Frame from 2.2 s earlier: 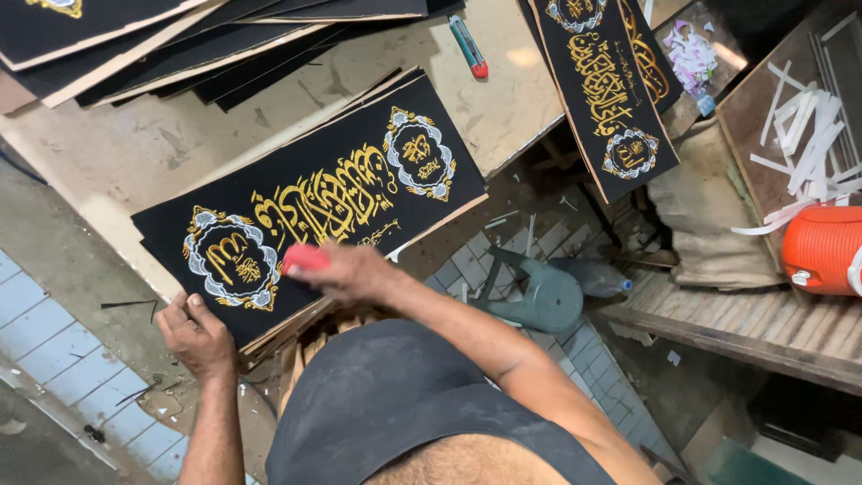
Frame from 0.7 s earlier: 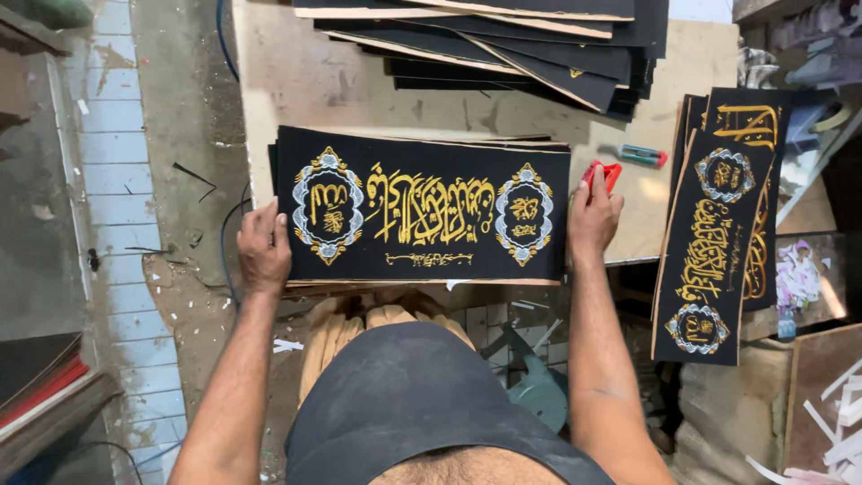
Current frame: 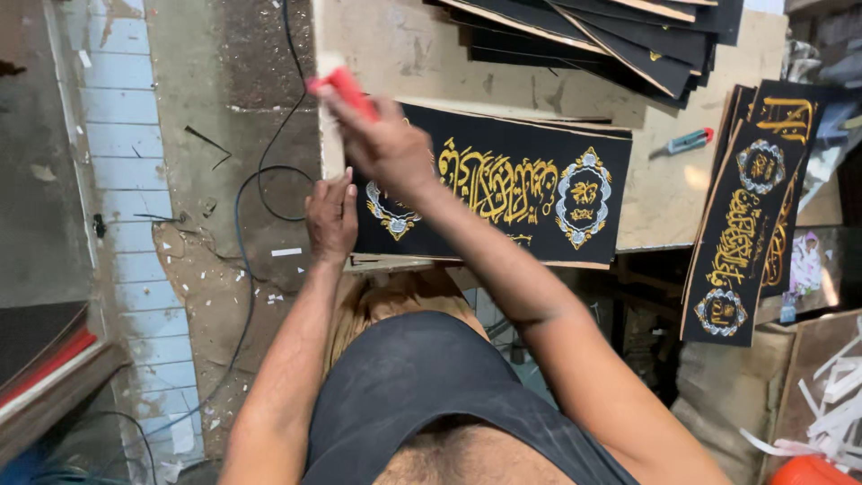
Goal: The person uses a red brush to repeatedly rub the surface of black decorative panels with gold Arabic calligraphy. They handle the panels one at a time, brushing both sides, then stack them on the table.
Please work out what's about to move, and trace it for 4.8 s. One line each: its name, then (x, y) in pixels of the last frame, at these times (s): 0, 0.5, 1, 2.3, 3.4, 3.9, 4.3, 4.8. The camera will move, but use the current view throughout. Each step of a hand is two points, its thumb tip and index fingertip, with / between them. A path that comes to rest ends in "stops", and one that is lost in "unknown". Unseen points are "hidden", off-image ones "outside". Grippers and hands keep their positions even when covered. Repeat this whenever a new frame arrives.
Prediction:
red brush: (345, 94) (370, 290) (612, 262) (566, 357) (494, 222) (413, 162) (653, 178) (617, 159)
left hand: (351, 192)/(348, 177) (359, 187)/(355, 172) (383, 182)/(378, 162) outside (343, 177)/(326, 159) (338, 187)/(320, 172) (337, 184)/(319, 170) (356, 244)/(331, 209)
right hand: (343, 136)/(327, 96) (395, 310)/(375, 305) (589, 270)/(607, 253) (560, 352)/(565, 339) (483, 242)/(487, 219) (406, 197)/(406, 166) (635, 182)/(646, 169) (594, 172)/(616, 152)

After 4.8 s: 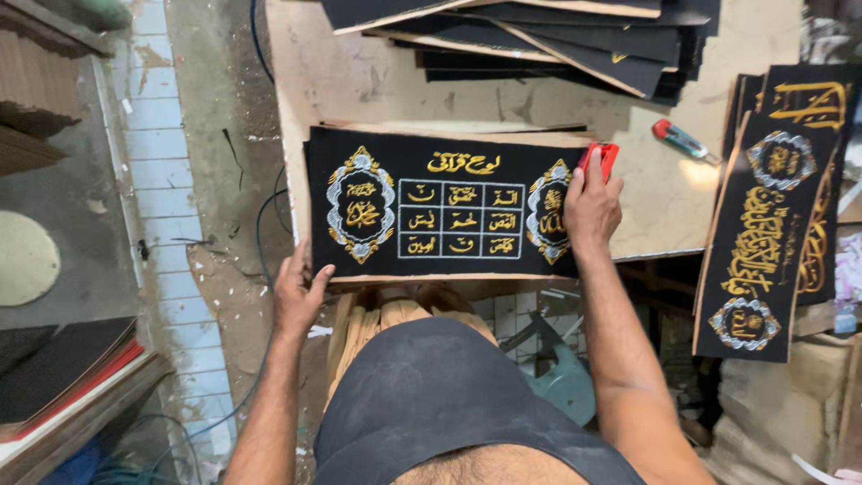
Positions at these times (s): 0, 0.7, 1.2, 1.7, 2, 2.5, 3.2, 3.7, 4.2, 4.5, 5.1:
red brush: (599, 160) (351, 182) (545, 285) (707, 373) (814, 371) (685, 274) (528, 203) (617, 259) (359, 204) (540, 155) (643, 211)
black panel with calligraphy grid: (459, 218) (459, 218) (467, 225) (640, 221) (729, 255) (759, 219) stops
black panel with calligraphy grid: hidden hidden hidden hidden (468, 214) (468, 214) (468, 214) (468, 214) (468, 214) (468, 214) (488, 209)
left hand: (333, 270)/(306, 238) (332, 271)/(328, 244) (342, 265)/(327, 246) (601, 288)/(584, 236) (777, 284)/(764, 252) (696, 441)/(666, 418) (341, 235)/(314, 205) (341, 228)/(329, 196) (332, 240)/(324, 208) (330, 244)/(324, 212) (378, 248)/(352, 203)
right hand: (576, 176)/(599, 152) (348, 216)/(334, 180) (519, 299)/(565, 274) (704, 396)/(722, 358) (805, 399)/(821, 361) (677, 282)/(689, 264) (514, 226)/(524, 197) (598, 263)/(619, 249) (356, 236)/(347, 210) (521, 172)/(530, 145) (636, 216)/(649, 200)

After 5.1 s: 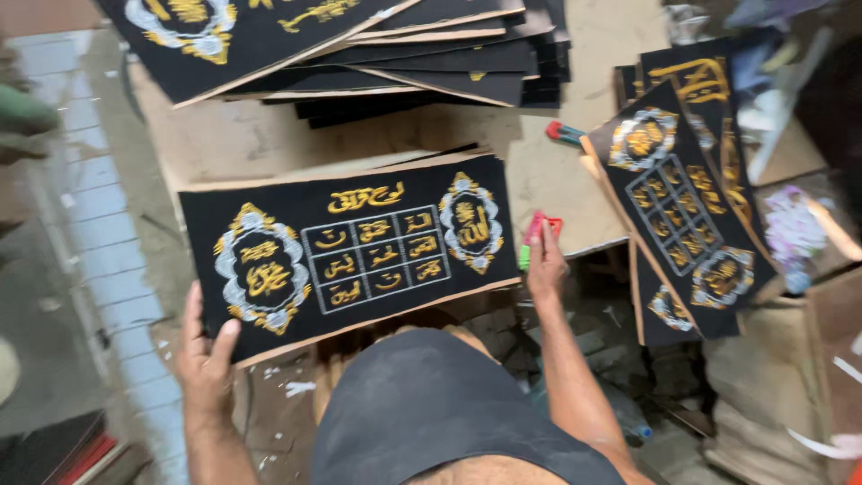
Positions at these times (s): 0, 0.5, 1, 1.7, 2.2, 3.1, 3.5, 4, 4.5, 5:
red brush: (541, 230) (429, 212) (270, 160) (211, 300) (591, 290) (575, 366) (583, 323) (251, 259) (539, 165) (353, 272)
black panel with calligraphy grid: (374, 259) (348, 268) (348, 268) (348, 268) (350, 277) outside outside outside hidden hidden
left hand: (236, 325)/(203, 283) (206, 347)/(191, 344) (218, 354)/(215, 350) (233, 353)/(225, 347) (201, 362)/(192, 352) outside (210, 272)/(168, 266) (216, 279)/(184, 269) (225, 281)/(193, 272) (225, 281)/(194, 270)
right hand: (535, 237)/(546, 219) (426, 229)/(424, 203) (280, 191)/(253, 182) (242, 317)/(207, 313) (570, 297)/(585, 278) (562, 364)/(577, 346) (567, 329)/(586, 313) (265, 295)/(232, 266) (512, 175)/(526, 152) (355, 299)/(340, 277)

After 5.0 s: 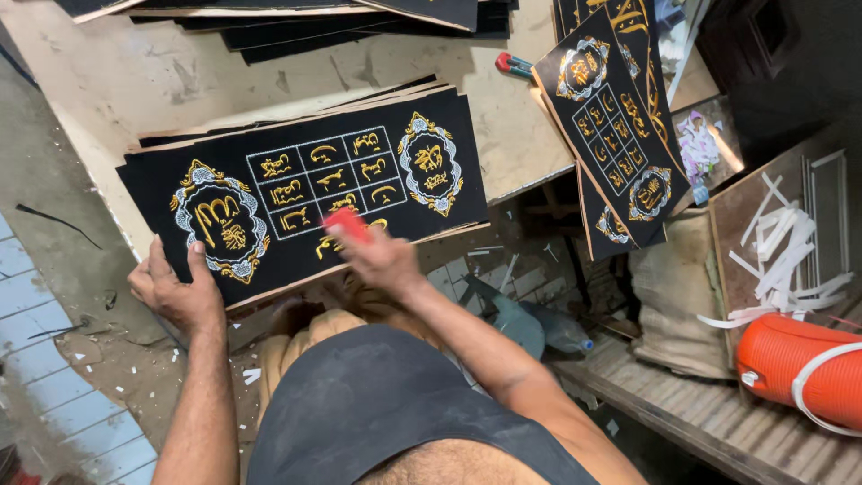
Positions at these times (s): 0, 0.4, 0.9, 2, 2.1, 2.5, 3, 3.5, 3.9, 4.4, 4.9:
red brush: (347, 226) (539, 190) (212, 376) (341, 177) (505, 112) (557, 147) (540, 144) (519, 139) (270, 276) (101, 217) (475, 102)
black panel with calligraphy grid: hidden hidden hidden (342, 198) (342, 198) (340, 208) (321, 18) outside stops
left hand: (197, 252)/(159, 242) (200, 245)/(175, 239) (199, 248)/(177, 246) (214, 325)/(203, 321) (237, 318)/(224, 314) (325, 293)/(310, 282) (296, 186)/(290, 172) (197, 298)/(163, 301) (201, 337)/(189, 337) (212, 346)/(207, 354) (191, 331)/(186, 337)
right hand: (350, 254)/(338, 231) (524, 208)/(539, 188) (250, 385)/(200, 404) (356, 197)/(331, 186) (484, 136)/(490, 109) (544, 161)/(560, 137) (528, 158)/(536, 146) (509, 155)/(519, 137) (302, 289)/(274, 284) (146, 226)/(106, 222) (467, 120)/(471, 96)

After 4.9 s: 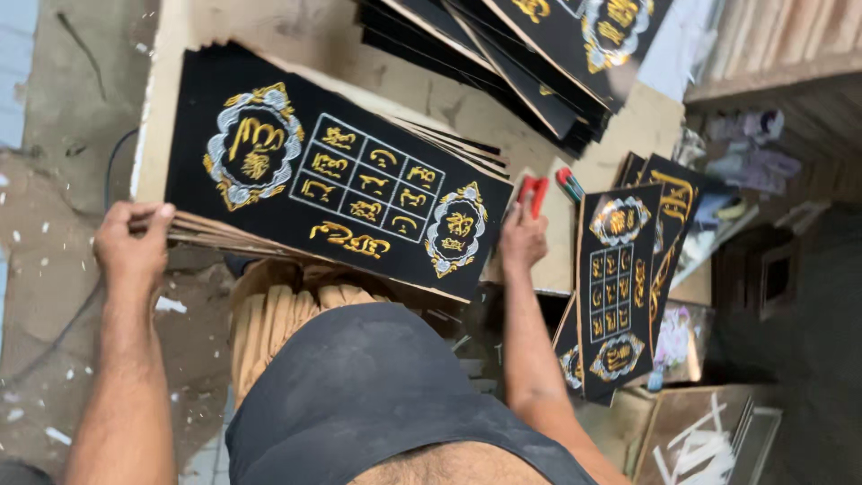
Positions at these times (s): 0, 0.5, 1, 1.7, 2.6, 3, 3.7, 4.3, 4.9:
red brush: (532, 195) (376, 244) (563, 253) (287, 154) (434, 438) (518, 368) (312, 105) (332, 147) (529, 234)
black panel with calligraphy grid: (368, 178) (368, 178) (368, 178) (368, 178) (516, 38) outside stops
left hand: (167, 215)/(157, 216) (208, 176)/(187, 165) (226, 174)/(215, 169) (212, 155)/(208, 148) (340, 4)/outside (276, 38)/(252, 11) (214, 138)/(206, 134) (226, 140)/(221, 137) (228, 146)/(222, 141)
right hand: (517, 204)/(531, 189) (379, 274)/(379, 254) (543, 261)/(561, 253) (277, 182)/(288, 176) (434, 430)/(428, 438) (506, 366)/(520, 365) (316, 131)/(322, 134) (321, 174)/(325, 176) (506, 238)/(521, 236)

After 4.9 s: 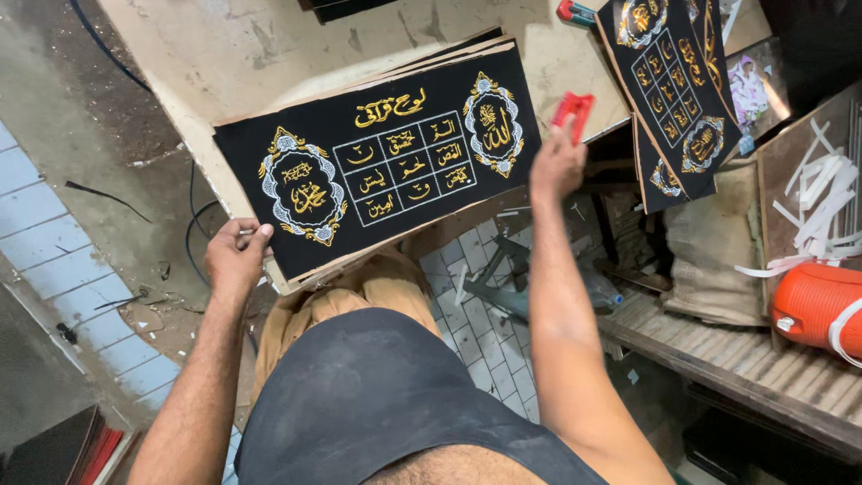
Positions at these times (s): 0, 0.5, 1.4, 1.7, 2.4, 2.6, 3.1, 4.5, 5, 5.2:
red brush: (572, 116) (254, 136) (601, 205) (550, 279) (602, 239) (614, 198) (272, 172) (494, 84) (245, 99) (325, 270)
black panel with calligraphy grid: (405, 167) (405, 167) (396, 173) (399, 143) outside outside outside hidden hidden hidden
left hand: (268, 230)/(260, 228) (276, 229)/(270, 225) (267, 247)/(251, 252) (314, 181)/(289, 186) (273, 167)/(239, 172) (296, 214)/(267, 215) (258, 207)/(236, 210) (299, 246)/(269, 220) (300, 244)/(281, 224) (288, 232)/(288, 218)
right hand: (550, 135)/(563, 122) (276, 180)/(261, 151) (589, 210)/(598, 202) (547, 278)/(543, 277) (598, 246)/(600, 237) (602, 211)/(613, 196) (304, 188)/(296, 173) (472, 103)/(483, 88) (274, 149)/(254, 120) (358, 268)/(345, 270)

